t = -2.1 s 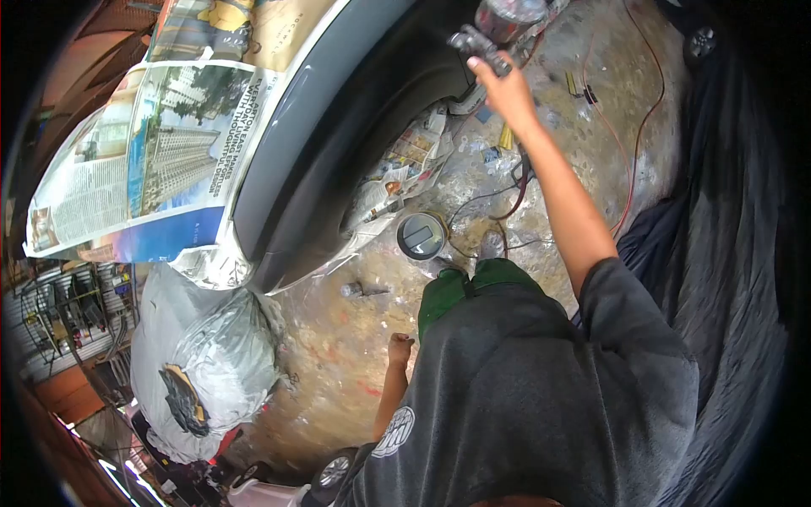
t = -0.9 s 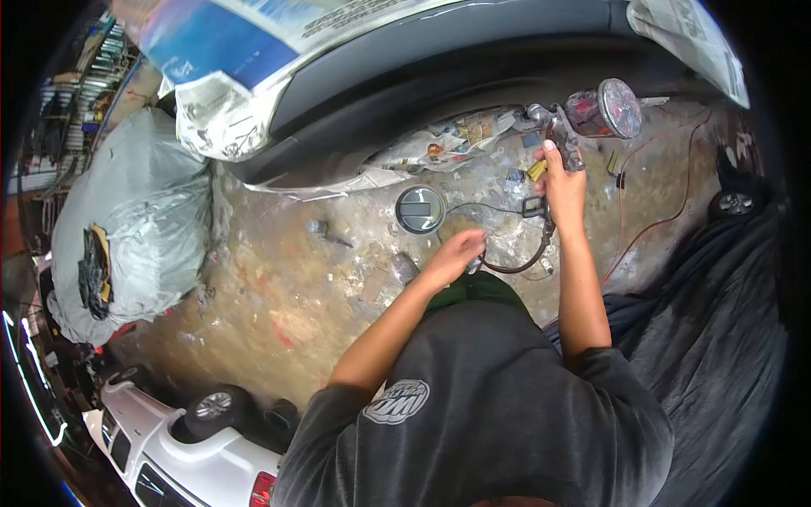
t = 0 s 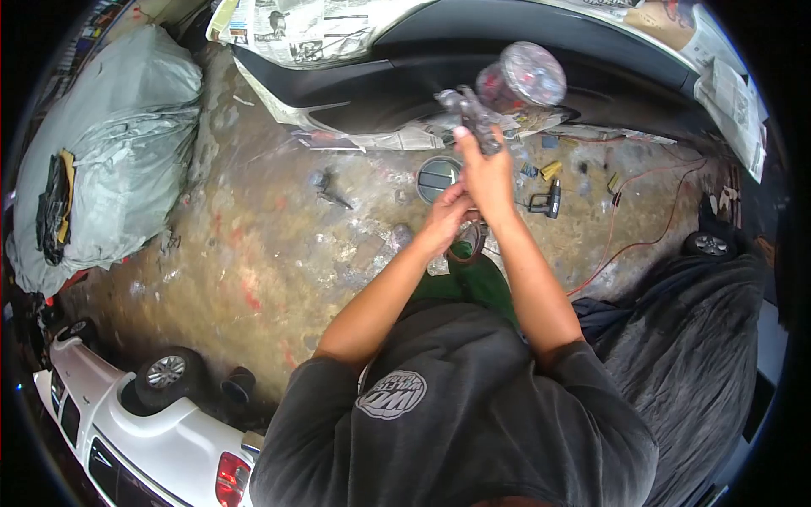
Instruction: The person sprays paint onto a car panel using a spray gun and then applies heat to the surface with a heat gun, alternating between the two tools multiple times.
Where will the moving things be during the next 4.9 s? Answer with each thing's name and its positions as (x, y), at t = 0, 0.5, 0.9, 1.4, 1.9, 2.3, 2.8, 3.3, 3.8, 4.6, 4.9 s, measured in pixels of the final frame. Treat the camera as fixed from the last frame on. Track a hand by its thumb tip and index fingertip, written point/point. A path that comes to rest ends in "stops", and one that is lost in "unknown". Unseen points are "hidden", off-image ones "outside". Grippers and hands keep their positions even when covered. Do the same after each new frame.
metal paint spray gun with cup: (488, 106) (543, 126) (499, 128) (512, 139) (487, 147) (521, 158) (471, 158) (573, 173) (488, 146) (620, 164) (590, 162)
left hand: (474, 194)/(482, 185) (391, 268)/(386, 262) (378, 292)/(375, 289) (371, 302)/(370, 301) (372, 306)/(372, 304) (365, 312)/(364, 304) (384, 298)/(394, 305) (386, 298)/(396, 303) (383, 299)/(394, 304) (385, 287)/(398, 297) (386, 287)/(399, 295)
right hand: (457, 131)/(467, 131) (509, 145)/(516, 146) (463, 156)/(484, 145) (478, 166)/(490, 161) (454, 176)/(468, 173) (488, 179)/(499, 174) (446, 187)/(461, 173) (538, 180)/(542, 181) (456, 171)/(471, 165) (593, 162)/(593, 165) (558, 165)/(564, 164)

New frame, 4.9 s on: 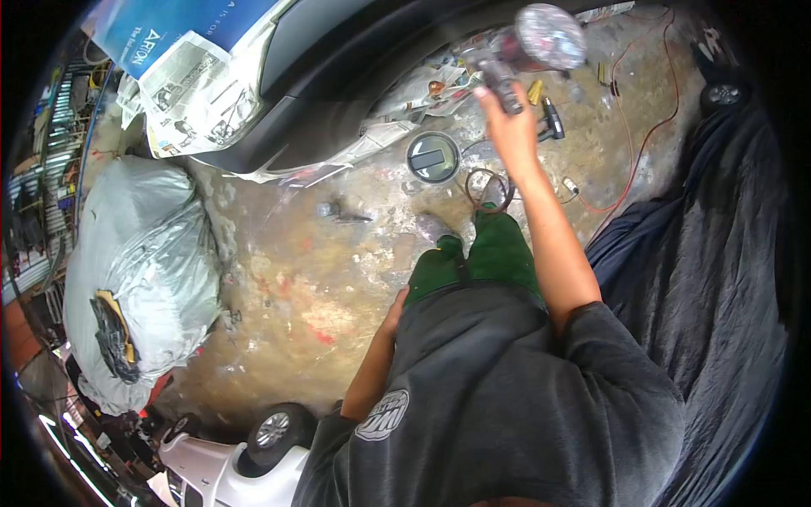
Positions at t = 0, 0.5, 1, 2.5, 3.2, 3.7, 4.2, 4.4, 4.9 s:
metal paint spray gun with cup: (513, 66) (449, 53) (575, 35) (365, 32) outside outside (342, 50) outside (495, 45)
left hand: (406, 285)/(424, 287) (404, 285)/(420, 289) (400, 284)/(415, 287) (401, 280)/(398, 278) (392, 275)/(395, 278) (392, 283)/(395, 283) (397, 283)/(401, 285) (395, 282)/(399, 284) (391, 280)/(393, 281)
right hand: (474, 92)/(492, 85) (431, 85)/(446, 74) (543, 38)/(545, 44) (336, 83)/(362, 76) outside outside (330, 108)/(355, 93) (428, 35)/(447, 37) (455, 83)/(481, 74)

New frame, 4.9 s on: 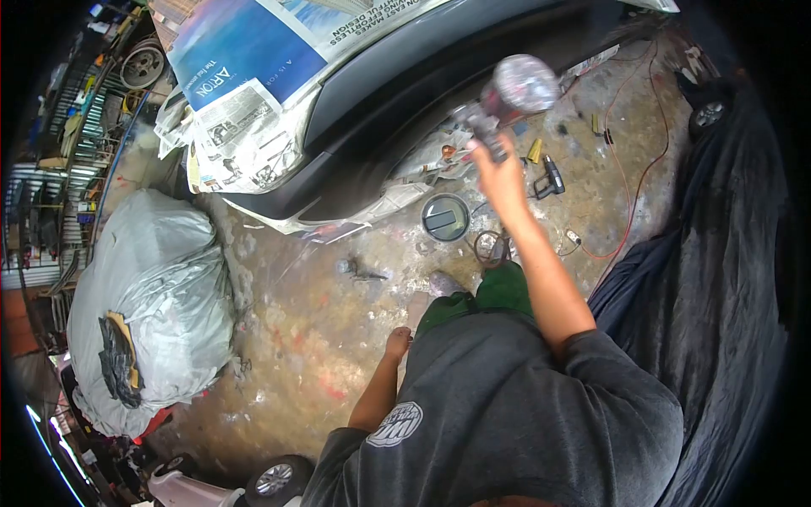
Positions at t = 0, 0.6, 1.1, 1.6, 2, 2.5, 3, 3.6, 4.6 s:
metal paint spray gun with cup: (497, 112) (550, 128) (430, 205) (439, 213) (412, 222) (546, 155) (488, 176) (558, 135) (577, 130)
left hand: (409, 327)/(410, 329) (412, 334)/(414, 336) (413, 340)/(415, 341) (417, 356)/(419, 357) (414, 365)/(414, 367) (410, 347)/(407, 345) (394, 337)/(394, 343) (396, 326)/(397, 333) (429, 316)/(431, 324)
right hand: (468, 144)/(487, 137) (524, 145)/(530, 149) (444, 231)/(443, 211) (456, 232)/(451, 216) (435, 244)/(427, 226) (519, 168)/(531, 166) (482, 200)/(486, 192) (556, 132)/(563, 131) (562, 134)/(560, 139)

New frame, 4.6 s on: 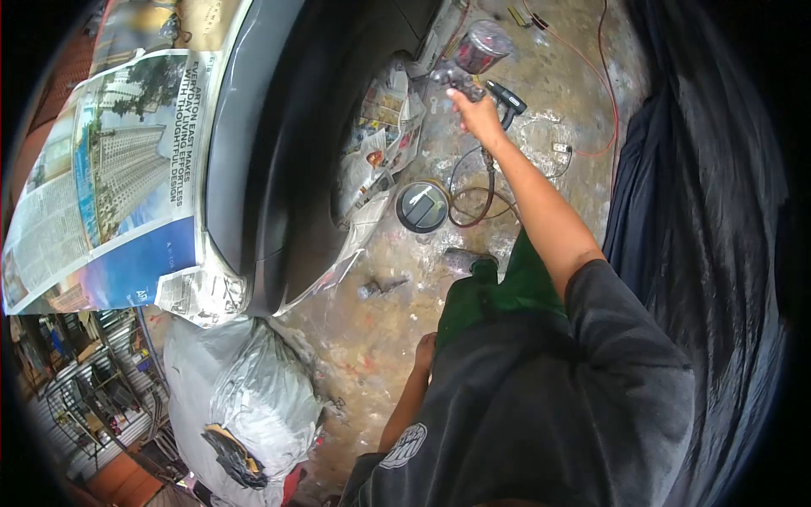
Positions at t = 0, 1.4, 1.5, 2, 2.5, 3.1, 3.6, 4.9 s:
metal paint spray gun with cup: (465, 71) (482, 17) (484, 7) outside outside outside outside outside
left hand: (433, 331)/(442, 334) (570, 204)/(547, 224) (571, 201)/(548, 221) (576, 189)/(554, 205) (544, 219)/(536, 234) (472, 231)/(460, 231) (459, 237)/(451, 239) (585, 153)/(572, 162)
right hand: (448, 92)/(454, 94) (495, 29)/(489, 34) (497, 21)/(492, 28) outside outside outside/(431, 5) outside outside

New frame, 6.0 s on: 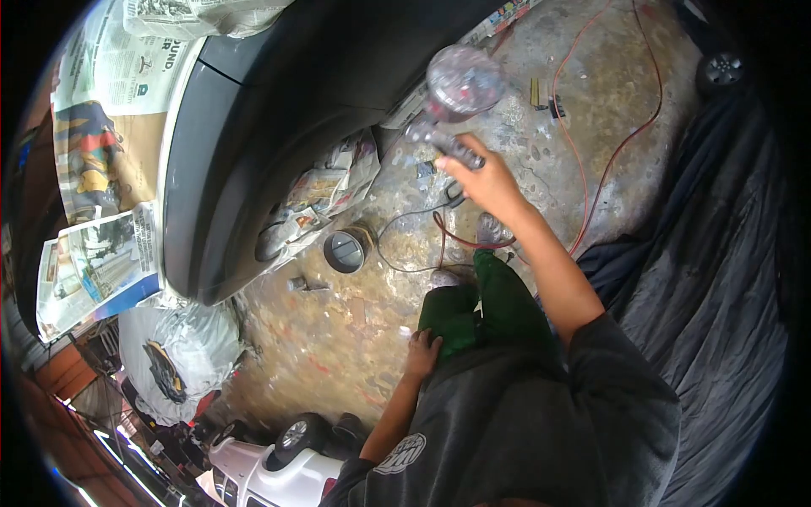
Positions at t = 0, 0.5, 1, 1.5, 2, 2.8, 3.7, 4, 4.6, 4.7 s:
metal paint spray gun with cup: (449, 119) (523, 72) (435, 132) (499, 90) (500, 147) (518, 143) (476, 126) (451, 134) (432, 143) (442, 135)
black heat gun: (455, 191) (455, 191) (455, 191) (455, 191) (466, 177) (468, 178) (353, 255) (353, 255) (352, 257) (355, 247)
left hand: (440, 340)/(429, 329) (443, 338)/(432, 327) (463, 338)/(465, 335) (437, 333)/(442, 330) (450, 192)/(444, 184) (468, 199)/(463, 188) (377, 242)/(374, 243) (371, 245)/(370, 245) (371, 247)/(368, 246) (378, 241)/(372, 240)
right hand: (437, 161)/(451, 148) (496, 100)/(507, 97) (423, 168)/(436, 156) (476, 111)/(486, 108) (490, 159)/(487, 157) (512, 151)/(507, 144) (466, 140)/(467, 136) (444, 150)/(447, 144) (431, 162)/(434, 152) (438, 154)/(441, 144)

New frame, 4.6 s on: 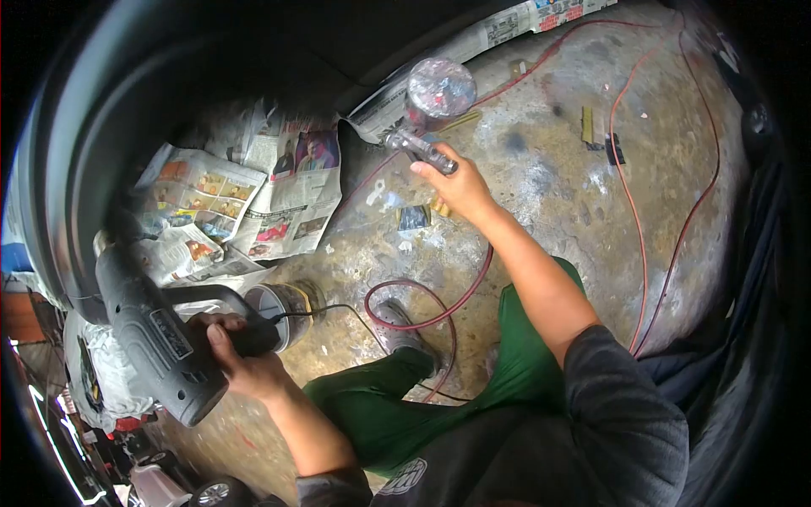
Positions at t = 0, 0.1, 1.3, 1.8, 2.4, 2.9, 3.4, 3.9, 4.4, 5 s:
metal paint spray gun with cup: (424, 131) (447, 117) (499, 83) (601, 76) (534, 69) (587, 63) (532, 54) (603, 60) (492, 55) (612, 54)
black heat gun: (158, 333) (165, 313) (169, 319) (178, 312) (234, 257) (327, 219) (346, 218) (363, 218) (383, 208) (403, 194)
left hand: (210, 326)/(207, 320) (226, 315)/(215, 308) (218, 299)/(215, 293) (230, 298)/(224, 292) (285, 302)/(263, 275) (348, 281)/(335, 263) (354, 274)/(335, 246) (375, 275)/(351, 239) (381, 260)/(365, 227) (398, 248)/(375, 214)
right hand: (414, 166)/(425, 157) (431, 152)/(443, 142) (479, 116)/(482, 118) (571, 83)/(573, 91) (512, 100)/(515, 106) (552, 81)/(554, 85) (510, 96)/(510, 92) (566, 74)/(566, 84) (472, 107)/(474, 100) (578, 66)/(573, 71)

